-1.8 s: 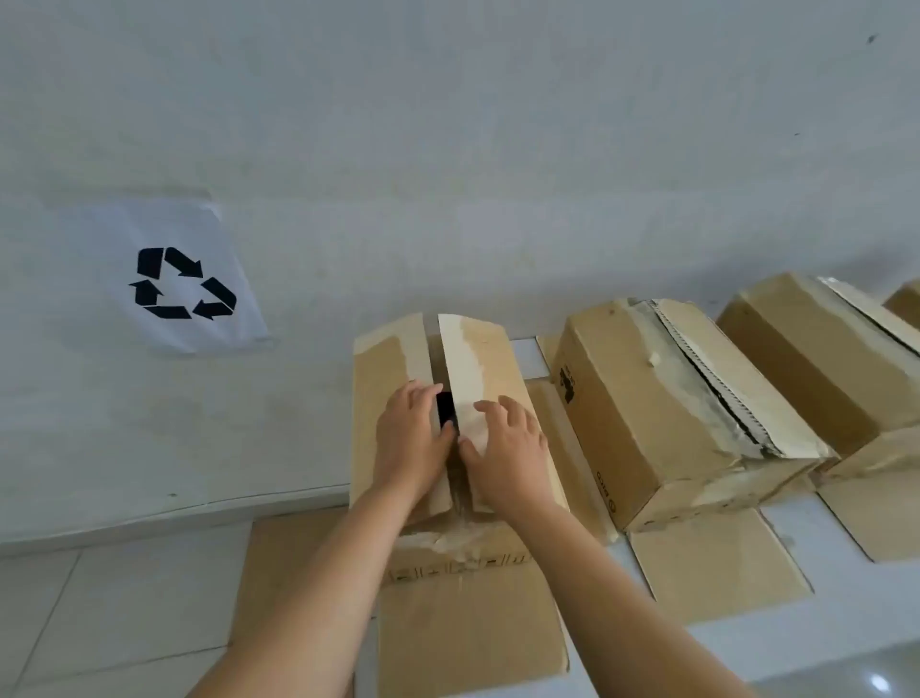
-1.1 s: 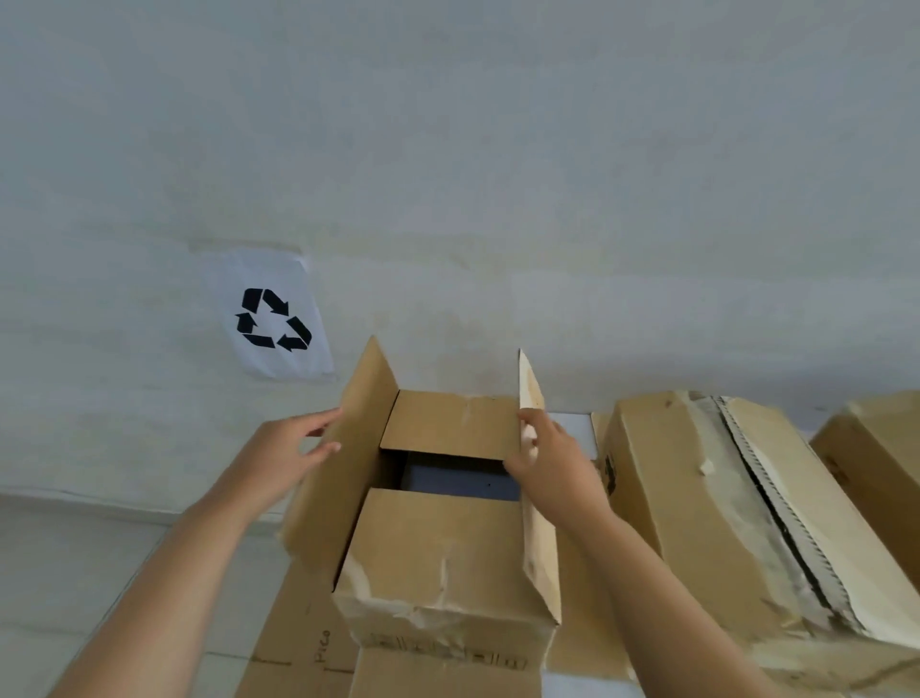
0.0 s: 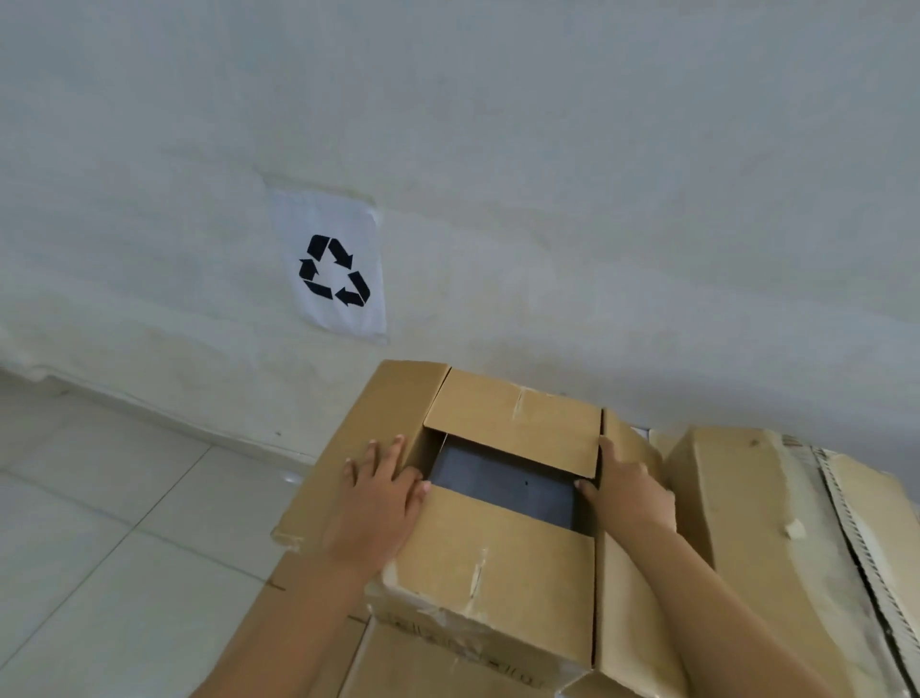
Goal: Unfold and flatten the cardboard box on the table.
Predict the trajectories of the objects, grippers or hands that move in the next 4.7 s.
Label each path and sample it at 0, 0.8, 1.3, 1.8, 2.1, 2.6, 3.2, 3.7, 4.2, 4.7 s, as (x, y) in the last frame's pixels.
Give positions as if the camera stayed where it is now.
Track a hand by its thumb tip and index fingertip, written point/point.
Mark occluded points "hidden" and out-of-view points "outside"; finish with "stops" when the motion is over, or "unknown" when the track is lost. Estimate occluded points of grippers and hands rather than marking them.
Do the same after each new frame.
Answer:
brown cardboard box with white square label: (496, 525) (484, 512) (461, 544) (485, 530) (497, 528) (495, 537) (418, 563) (338, 573) (347, 567) (352, 545)
left hand: (423, 474)/(411, 497) (371, 477)/(393, 456) (325, 633)/(280, 537) (376, 528)/(371, 480) (392, 493)/(397, 432) (370, 507)/(383, 443) (239, 559)/(298, 490) outside/(223, 617) outside/(278, 641) outside/(259, 656)
right hand: (580, 476)/(606, 434) (591, 379)/(626, 343) (542, 416)/(571, 367) (558, 404)/(582, 355) (572, 388)/(588, 351) (711, 554)/(739, 511) (615, 525)/(619, 531) (464, 451)/(466, 448) (400, 462)/(460, 453) (424, 483)/(456, 435)

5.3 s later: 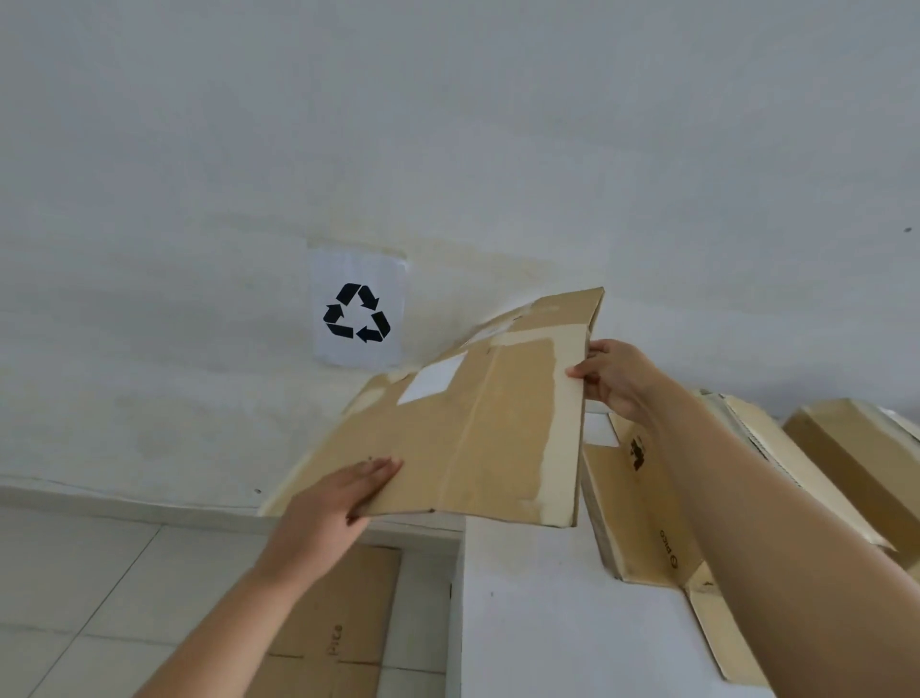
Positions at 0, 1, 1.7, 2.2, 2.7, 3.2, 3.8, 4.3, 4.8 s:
brown cardboard box with white square label: (467, 417) (529, 532) (521, 510) (520, 505) (519, 491) (520, 493) (523, 505) (449, 451) (323, 421)
left hand: (372, 518)/(398, 456) (510, 674)/(534, 628) (539, 601)/(550, 581) (460, 465)/(456, 447) (455, 458)/(436, 452) (449, 467)/(438, 440) (438, 470)/(430, 443) (361, 426)/(358, 394) (233, 410)/(235, 373)
right hand: (568, 374)/(563, 355) (644, 527)/(644, 511) (548, 517)/(571, 489) (537, 507)/(573, 474) (539, 505)/(576, 457) (560, 498)/(588, 459) (598, 486)/(593, 454) (540, 447)/(555, 412) (428, 447)/(443, 407)

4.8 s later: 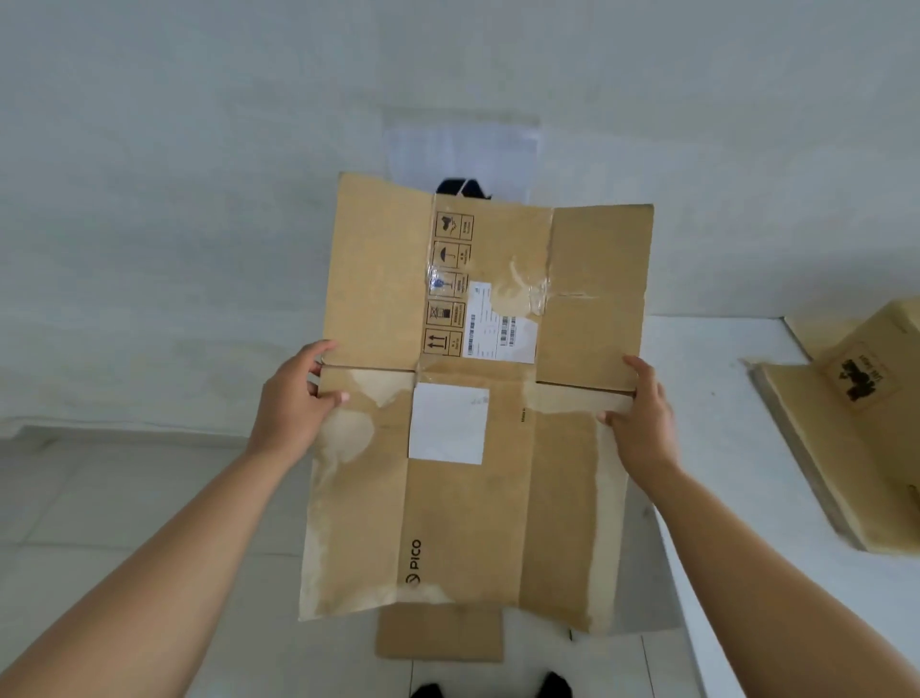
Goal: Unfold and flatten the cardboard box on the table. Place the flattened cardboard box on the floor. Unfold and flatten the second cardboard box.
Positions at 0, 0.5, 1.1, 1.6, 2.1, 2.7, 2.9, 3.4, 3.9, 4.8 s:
brown cardboard box with white square label: (474, 403) (452, 485) (448, 545) (443, 536) (442, 538) (456, 518) stops
left hand: (349, 396)/(337, 344) (363, 488)/(362, 453) (387, 547)/(390, 522) (389, 530)/(390, 508) (400, 536)/(392, 517) (433, 404)/(439, 387) (442, 318)/(452, 298) (544, 224)/(557, 187) (811, 242)/(804, 194) outside
right hand: (611, 417)/(626, 360) (550, 491)/(552, 450) (507, 553)/(511, 523) (499, 535)/(503, 510) (496, 538)/(501, 522) (506, 407)/(495, 390) (532, 326)/(516, 311) (658, 223)/(631, 191) (885, 241)/(844, 206) outside

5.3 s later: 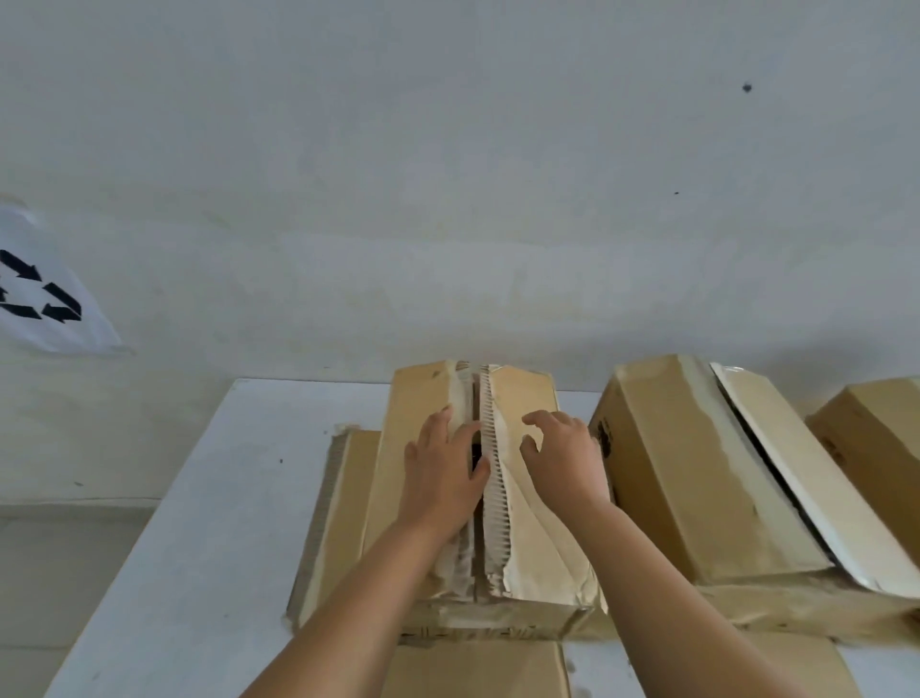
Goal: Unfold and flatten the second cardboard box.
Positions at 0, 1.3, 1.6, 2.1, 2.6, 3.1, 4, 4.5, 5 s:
brown cardboard box with red-bordered UN 3481 mark: (482, 504) (464, 491) (459, 494) (461, 498) (460, 482) (475, 475) (480, 482) (496, 484) (454, 478)
left hand: (487, 451)/(477, 419) (377, 473)/(369, 437) (387, 477)/(385, 461) (372, 472)/(383, 463) (344, 607)/(338, 588) (375, 617)/(269, 506) (380, 506)/(400, 442) (377, 513)/(388, 441) (205, 525)/(216, 477)
right hand: (528, 433)/(524, 413) (630, 452)/(629, 407) (568, 470)/(573, 435) (542, 388)/(547, 371) (529, 378)/(539, 324) (529, 380)/(526, 330) (599, 369)/(598, 344) (681, 513)/(665, 501) (536, 437)/(546, 441)

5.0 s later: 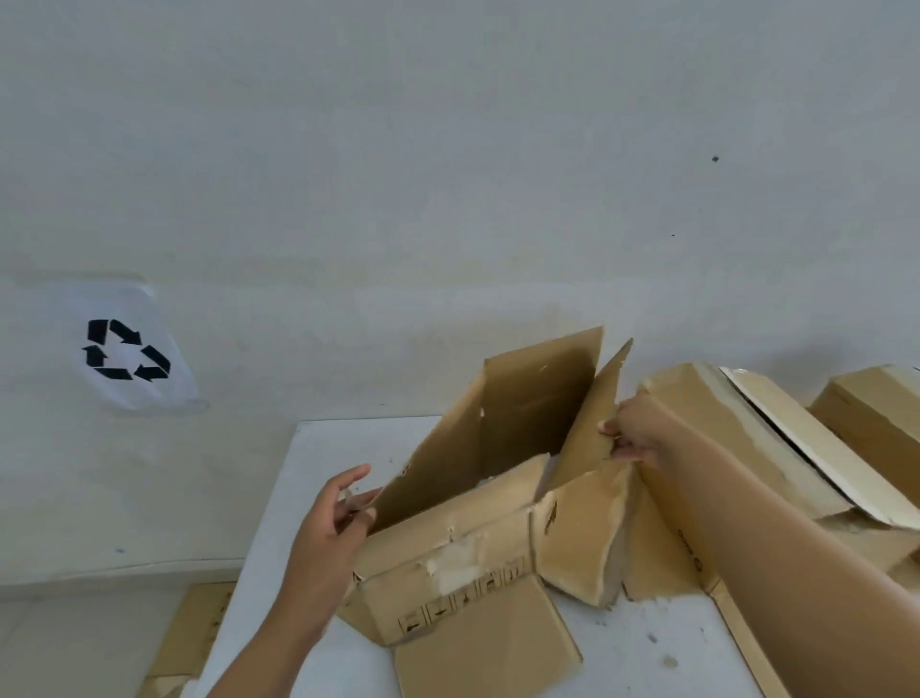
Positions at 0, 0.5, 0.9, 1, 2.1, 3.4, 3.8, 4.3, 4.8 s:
brown cardboard box with red-bordered UN 3481 mark: (496, 504) (438, 524) (425, 526) (419, 527) (334, 438) (500, 570) (499, 564) (498, 559) (500, 570)
left hand: (375, 504)/(380, 465) (346, 565)/(335, 517) (325, 565)/(329, 549) (325, 565)/(332, 554) (236, 569)/(246, 530) outside/(453, 667) (463, 579)/(458, 544) (455, 506)/(406, 492) (416, 547)/(381, 522)
right hand: (602, 427)/(609, 430) (501, 410)/(498, 407) (435, 434)/(464, 411) (435, 438)/(472, 403) (449, 340)/(443, 313) (615, 580)/(610, 524) (557, 554)/(581, 525) (552, 566)/(588, 503) (552, 561)/(574, 493)

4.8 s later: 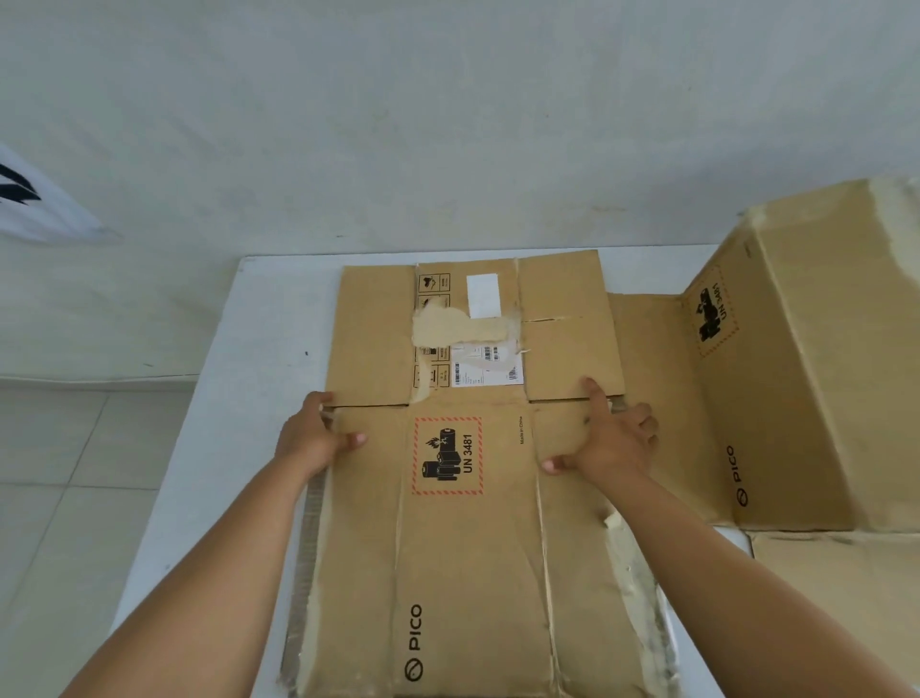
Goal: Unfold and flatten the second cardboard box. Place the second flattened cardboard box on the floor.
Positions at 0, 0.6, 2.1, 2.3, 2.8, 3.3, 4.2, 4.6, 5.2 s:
brown cardboard box with red-bordered UN 3481 mark: (471, 468) (453, 487) outside outside outside (95, 431) (245, 472) stops
left hand: (369, 434)/(333, 397) (317, 487)/(302, 421) outside outside outside (17, 448)/(5, 411) (197, 479)/(195, 456) (204, 479)/(203, 457) (203, 471)/(198, 451)
right hand: (539, 465)/(590, 378) (592, 438)/(572, 372) (19, 267)/outside outside outside (187, 446)/(193, 405) (296, 480)/(306, 454) (307, 475)/(318, 452) (291, 473)/(309, 456)

